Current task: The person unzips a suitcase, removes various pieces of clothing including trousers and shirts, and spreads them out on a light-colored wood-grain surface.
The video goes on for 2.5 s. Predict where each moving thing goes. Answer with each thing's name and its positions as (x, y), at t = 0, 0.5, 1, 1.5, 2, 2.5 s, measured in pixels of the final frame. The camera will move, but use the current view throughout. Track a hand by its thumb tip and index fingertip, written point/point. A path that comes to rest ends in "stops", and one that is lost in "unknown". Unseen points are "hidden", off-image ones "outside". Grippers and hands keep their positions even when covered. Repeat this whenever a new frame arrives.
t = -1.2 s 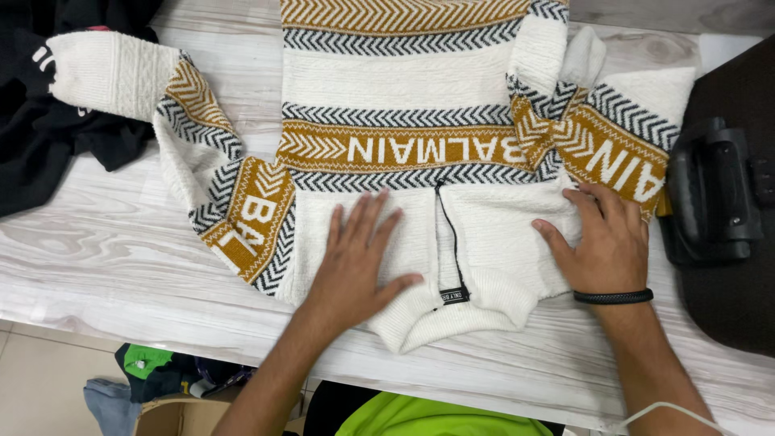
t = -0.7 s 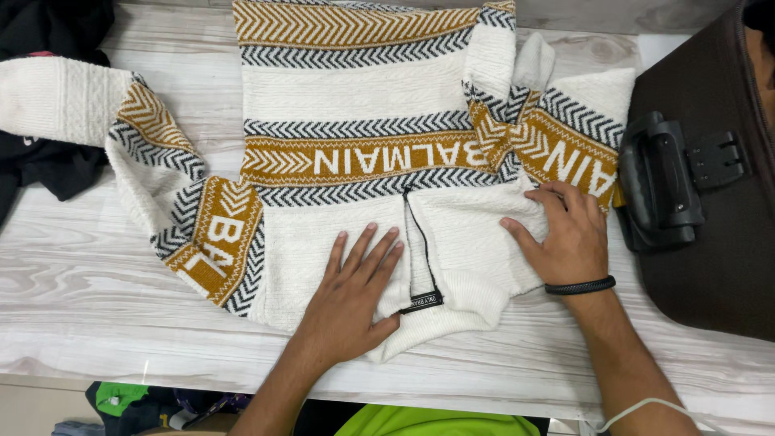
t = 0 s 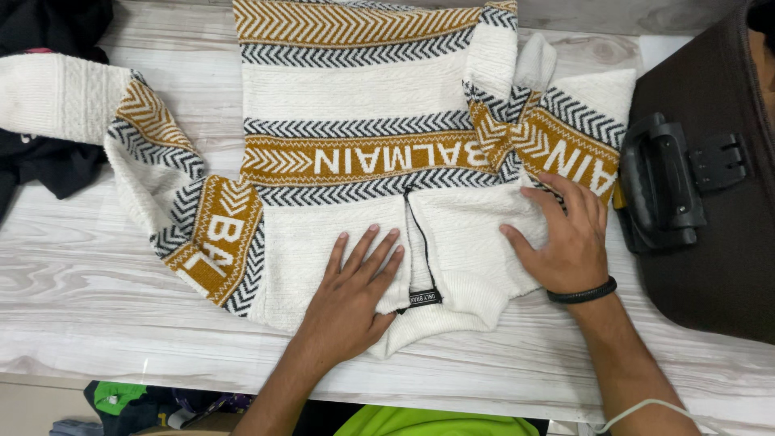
white Balmain sweater with mustard and black stripes: (385, 159) (384, 154) (380, 210) stops
left hand: (393, 319)/(400, 250) (374, 285)/(383, 247) (381, 260)/(361, 215) (344, 255)/(319, 205) (397, 190)/(373, 144) (391, 171)/(378, 179)
right hand: (500, 232)/(524, 197) (457, 299)/(451, 257) (465, 295)/(458, 258) (515, 233)/(545, 218) (518, 227)/(547, 242) (497, 225)/(527, 191)

